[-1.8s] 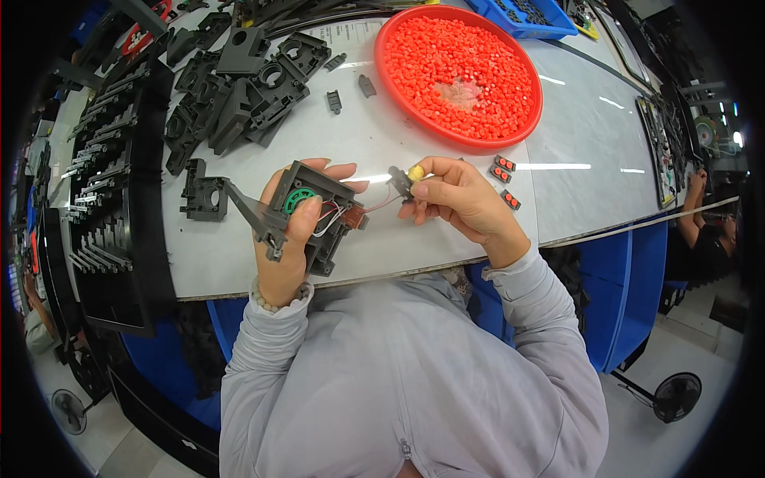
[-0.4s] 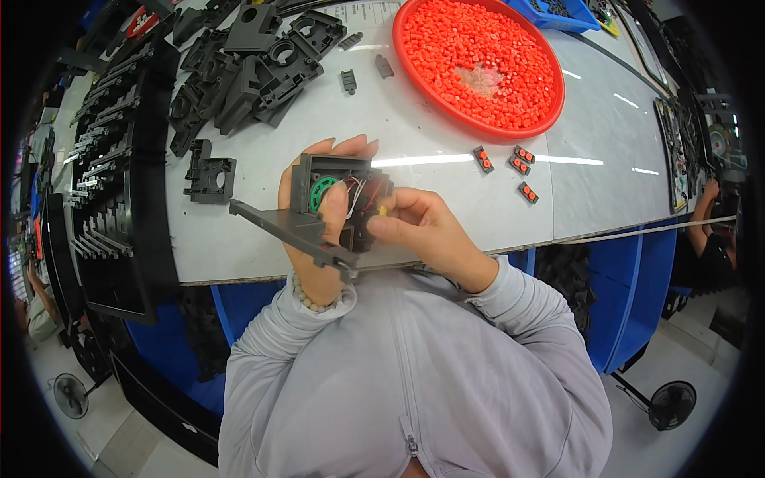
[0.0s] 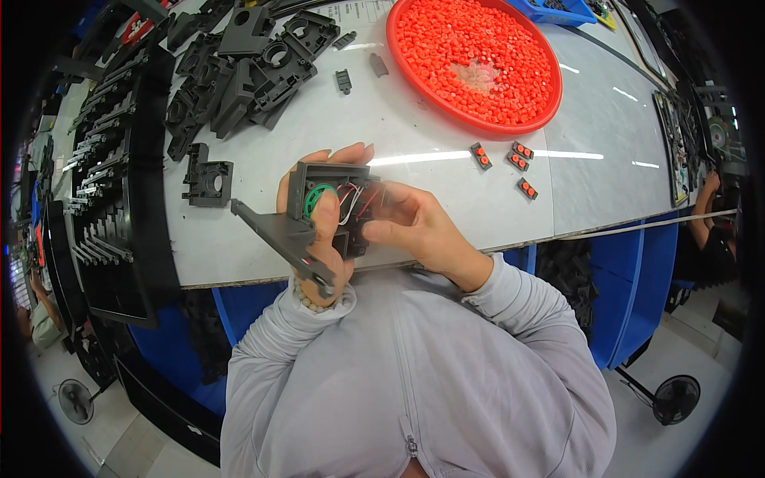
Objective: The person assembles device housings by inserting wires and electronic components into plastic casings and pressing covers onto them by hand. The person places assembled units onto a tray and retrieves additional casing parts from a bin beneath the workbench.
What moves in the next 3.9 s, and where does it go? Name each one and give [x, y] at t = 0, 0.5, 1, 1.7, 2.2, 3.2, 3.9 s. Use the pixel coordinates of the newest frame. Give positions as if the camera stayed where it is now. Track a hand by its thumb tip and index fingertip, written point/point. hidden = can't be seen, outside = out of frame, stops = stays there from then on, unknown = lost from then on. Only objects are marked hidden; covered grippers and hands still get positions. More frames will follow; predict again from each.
dark gray housing with green speaker, wires and arm: [331, 208] [319, 200] [322, 200] [328, 199] [332, 200] [325, 185] [323, 181]
left hand: [325, 193]/[325, 151] [308, 183]/[305, 145] unknown
right hand: [365, 228]/[353, 200] [360, 217]/[360, 198] [364, 219]/[356, 223] [366, 220]/[375, 230] [365, 212]/[369, 221] [367, 216]/[372, 167] [494, 162]/[496, 136]

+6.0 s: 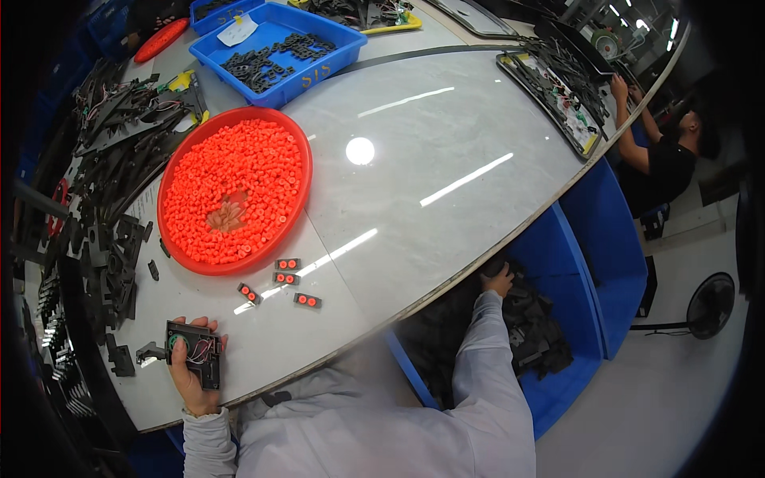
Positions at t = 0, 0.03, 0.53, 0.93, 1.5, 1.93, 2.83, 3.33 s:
dark gray housing with green speaker, wires and arm: [195, 351] [194, 351] [197, 344] [198, 340] [199, 340] [180, 334] [195, 340] [211, 331]
bunch of dark gray plastic covers: [495, 265] [496, 266] [586, 264] [444, 184] [404, 157] [238, 181] stops
left hand: [178, 338]/[183, 316] [178, 338]/[183, 315] [179, 330]/[187, 306] [181, 326]/[192, 306] [181, 325]/[193, 304] [165, 317]/[177, 299] [177, 325]/[188, 305] [199, 319]/[210, 307]
right hand: [483, 278]/[507, 262] [484, 278]/[509, 263] [554, 272]/[593, 253] [458, 159]/[459, 117] [454, 126]/[456, 98] [496, 325]/[515, 303] [483, 342]/[491, 321] [566, 256]/[571, 239]

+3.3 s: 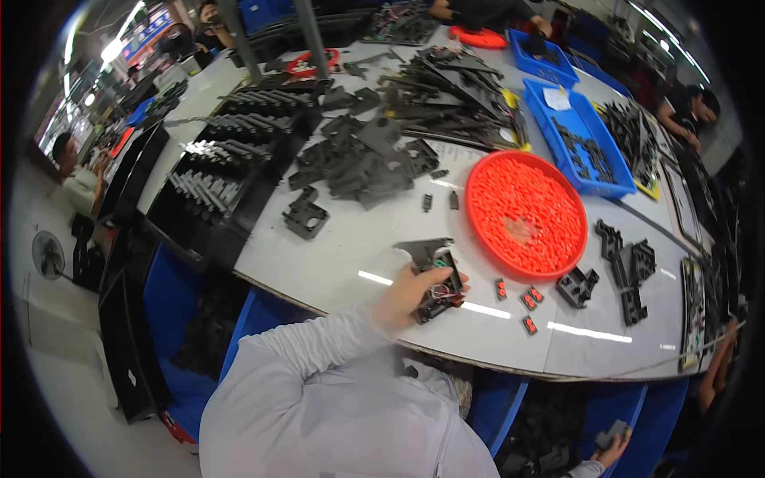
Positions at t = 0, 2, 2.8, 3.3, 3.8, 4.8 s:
dark gray plastic cover: [612, 435] [610, 247] stops
small bunch of dark gray plastic covers: hidden hidden [639, 423] [615, 316] [613, 296] [613, 296]
right hand: [618, 434]/[630, 425] [476, 421]/[495, 414] [629, 406]/[639, 409] [611, 338]/[643, 313] [534, 425]/[547, 421] [536, 407]/[557, 402]

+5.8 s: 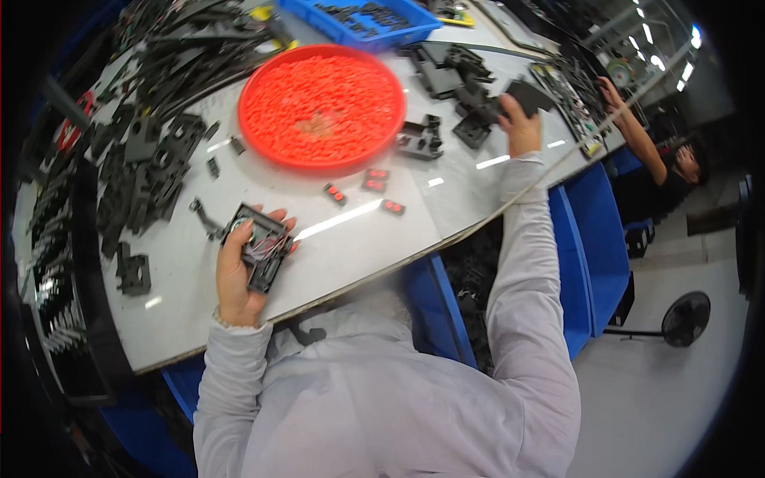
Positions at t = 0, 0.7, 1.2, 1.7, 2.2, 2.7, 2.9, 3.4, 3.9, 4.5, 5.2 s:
dark gray housing with green speaker, wires and arm: [259, 244] [236, 247] [204, 286] [207, 290] [199, 294] [198, 297] [195, 301] [202, 295] [202, 305] [199, 303] [185, 297]
dark gray L-shaped plastic cover: [524, 99] [502, 199] [292, 232] [297, 234] [282, 248] [259, 249] [256, 249] [219, 279] [213, 293] [215, 289] [184, 288]
left hand: [245, 220]/[260, 206] [196, 226]/[230, 198] [180, 274]/[192, 245] [170, 279]/[194, 247] [174, 284]/[186, 253] [157, 293]/[184, 256] [145, 306]/[179, 256] [149, 327]/[189, 247] [157, 327]/[204, 240] [167, 323]/[205, 241] [134, 315]/[186, 252]
right hand: [505, 98]/[513, 92] [494, 222]/[494, 184] [295, 260]/[298, 197] [298, 244]/[316, 215] [315, 254]/[261, 233] [291, 261]/[248, 225] [282, 259]/[238, 235] [241, 304]/[197, 246] [231, 310]/[190, 258] [232, 320]/[196, 250] [230, 331]/[191, 253]

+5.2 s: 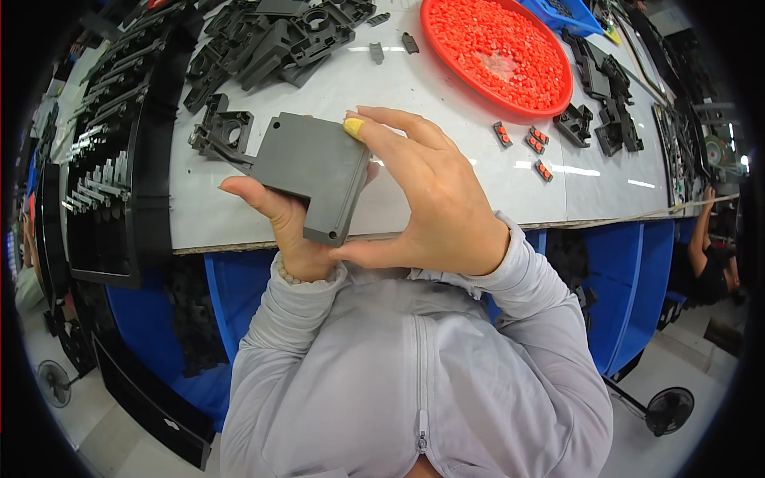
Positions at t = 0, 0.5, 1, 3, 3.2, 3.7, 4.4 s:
dark gray housing with green speaker, wires and arm: [308, 182] [307, 181] [304, 179] [307, 174] [197, 211] [74, 233] [85, 219]
dark gray L-shaped plastic cover: [311, 170] [312, 170] [308, 168] [324, 167] [204, 200] [75, 229] [86, 216]
left hand: [213, 189]/[317, 130] [214, 184]/[315, 137] [215, 180]/[301, 136] [264, 174]/[304, 119] [180, 227]/[175, 178] [71, 231]/[62, 229] [85, 218]/[73, 226]
right hand: [354, 239]/[357, 126] [351, 237]/[357, 124] [344, 239]/[355, 129] [352, 243]/[359, 131] [364, 229]/[353, 135] [392, 176]/[389, 127] [381, 170]/[375, 127]

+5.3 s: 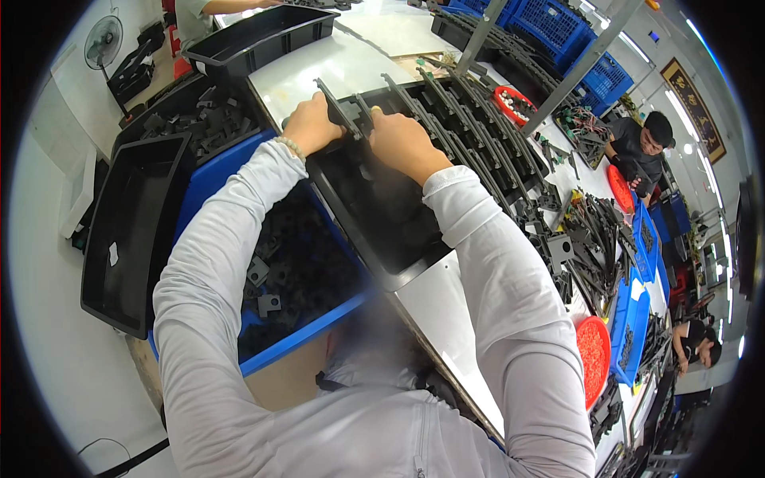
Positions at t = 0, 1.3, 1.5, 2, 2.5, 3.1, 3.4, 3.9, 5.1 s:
dark gray housing with green speaker, wires and arm: [339, 116] [348, 124] [355, 118] stops
dark gray casing with round hole: [490, 282] [490, 282] [490, 282] [490, 282] [493, 309] [497, 311] [496, 310] [501, 309] [544, 357]
dark gray arm piece with wires and speaker: hidden hidden hidden hidden [643, 236] [639, 210] [636, 198] [698, 260] [565, 357]
left hand: [342, 129]/[321, 108] [349, 149]/[346, 142] [344, 144]/[343, 132] [476, 306]/[486, 271] [468, 333]/[484, 291] [477, 338]/[492, 294] [477, 338]/[494, 293] [480, 325]/[502, 285] [511, 373]/[547, 321]
right hand: [376, 129]/[381, 125] [369, 152]/[382, 105] [434, 155]/[441, 107] [566, 293]/[570, 279] [641, 241]/[643, 233] [607, 207]/[611, 204] [636, 202]/[637, 200] [701, 255]/[701, 255] [572, 364]/[569, 355]

